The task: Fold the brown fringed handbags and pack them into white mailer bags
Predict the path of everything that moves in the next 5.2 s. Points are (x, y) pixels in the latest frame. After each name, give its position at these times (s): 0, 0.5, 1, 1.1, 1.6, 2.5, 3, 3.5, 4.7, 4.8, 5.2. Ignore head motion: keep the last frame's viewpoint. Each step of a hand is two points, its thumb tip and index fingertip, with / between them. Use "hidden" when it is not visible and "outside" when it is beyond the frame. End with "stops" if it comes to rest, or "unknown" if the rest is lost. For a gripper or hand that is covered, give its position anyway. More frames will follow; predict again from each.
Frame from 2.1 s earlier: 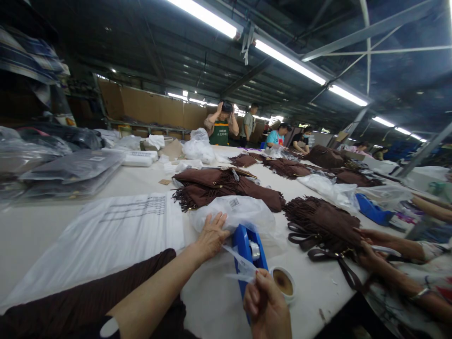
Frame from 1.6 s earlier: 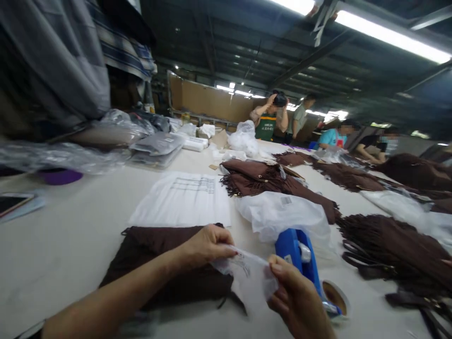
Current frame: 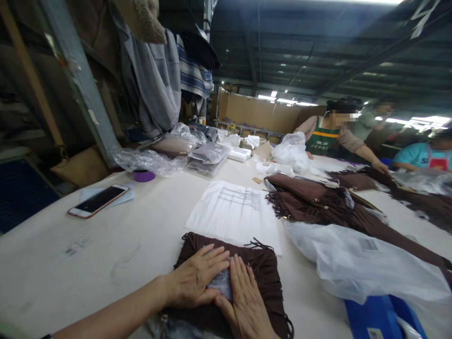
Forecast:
brown fringed handbag: (227, 287) (227, 287) (232, 279) (232, 272) (228, 269) (223, 271) stops
small clear plastic bag: (221, 281) (234, 277) (234, 281) (235, 279) (236, 276) (235, 277) (236, 273) (235, 268) (225, 271) stops
left hand: (215, 294)/(230, 264) (218, 295)/(229, 271) (215, 291)/(231, 266) (215, 288)/(232, 264) (218, 288)/(234, 259) (219, 290)/(233, 264) (217, 275)/(230, 267) (224, 267)/(233, 256) (212, 209)/(213, 214) (206, 206)/(206, 212) (189, 205)/(191, 206)
right hand: (219, 296)/(230, 260) (287, 260)/(282, 259) unknown

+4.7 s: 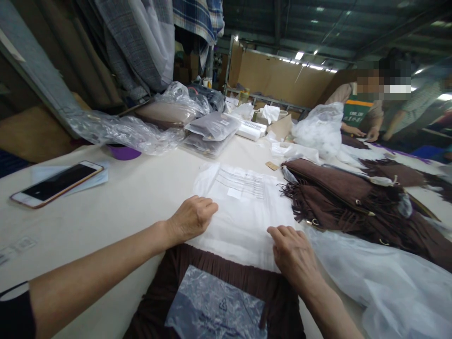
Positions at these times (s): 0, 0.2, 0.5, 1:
left hand: (206, 208)/(208, 216) (197, 204)/(198, 211) (174, 199)/(179, 200) (186, 203)/(179, 199)
right hand: (281, 240)/(270, 238) (296, 246)/(286, 241) (300, 251)/(297, 244) (301, 251)/(306, 248)

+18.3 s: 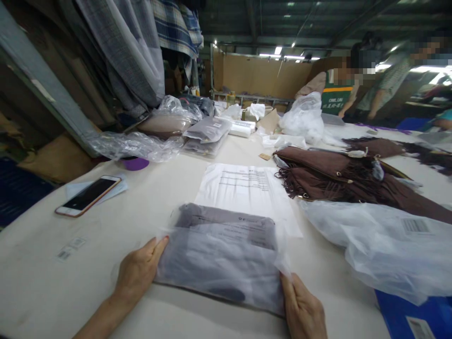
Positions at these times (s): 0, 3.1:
left hand: (161, 242)/(163, 250) (220, 253)/(227, 231)
right hand: (282, 277)/(278, 290) (306, 318)/(310, 338)

